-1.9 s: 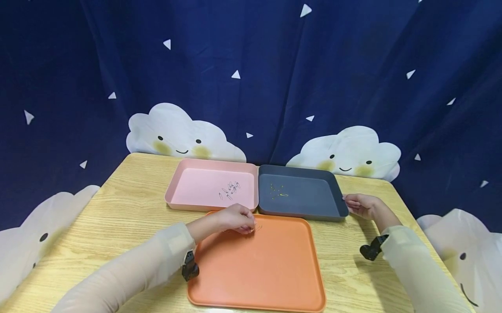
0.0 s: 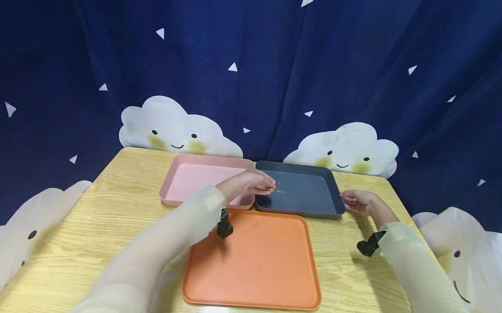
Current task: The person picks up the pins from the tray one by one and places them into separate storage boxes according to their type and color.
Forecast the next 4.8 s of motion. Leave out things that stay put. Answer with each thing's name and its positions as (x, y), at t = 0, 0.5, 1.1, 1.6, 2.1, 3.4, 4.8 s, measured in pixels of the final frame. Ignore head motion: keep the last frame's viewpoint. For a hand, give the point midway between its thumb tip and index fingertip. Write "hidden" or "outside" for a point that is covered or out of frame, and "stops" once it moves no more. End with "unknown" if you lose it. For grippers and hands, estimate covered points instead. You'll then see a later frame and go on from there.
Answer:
gold safety pin: (254, 225) (254, 225) (254, 225) (254, 225) hidden hidden (270, 222)
left hand: (278, 186) (281, 181) (279, 176) (281, 187) (259, 224) (260, 232) (273, 219)

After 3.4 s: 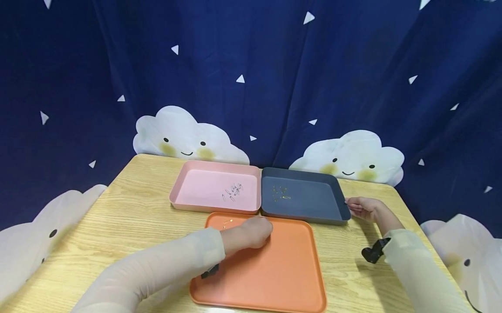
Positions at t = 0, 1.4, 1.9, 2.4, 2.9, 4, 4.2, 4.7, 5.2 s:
gold safety pin: hidden (276, 225) (278, 213) (280, 194) (280, 187) hidden hidden hidden hidden
left hand: (266, 236) (279, 223) (281, 212) (281, 195) (282, 186) (283, 198) (271, 216) (233, 233) (233, 231)

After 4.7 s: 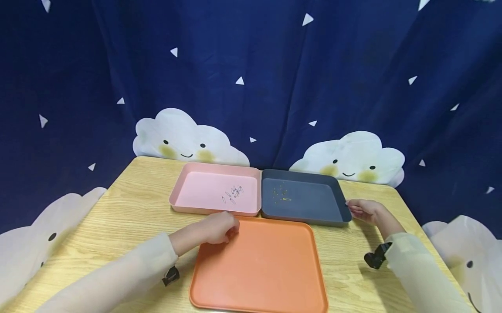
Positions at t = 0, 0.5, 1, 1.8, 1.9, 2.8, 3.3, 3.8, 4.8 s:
gold safety pin: hidden hidden hidden (254, 235) (258, 234) (279, 199) hidden hidden hidden
left hand: (233, 235) (233, 233) (236, 238) (255, 232) (259, 229) (283, 195) (279, 178) (280, 180) (230, 233)

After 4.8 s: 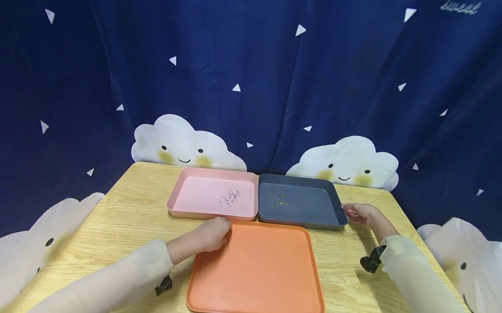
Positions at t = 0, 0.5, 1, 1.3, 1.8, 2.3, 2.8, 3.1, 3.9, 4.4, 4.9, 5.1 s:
gold safety pin: hidden hidden hidden hidden (257, 242) (278, 208) (282, 198) (285, 194) hidden hidden hidden hidden
left hand: (227, 236) (241, 253) (250, 249) (252, 247) (260, 239) (278, 211) (284, 196) (288, 190) (236, 232) (221, 234) (226, 235) (227, 238)

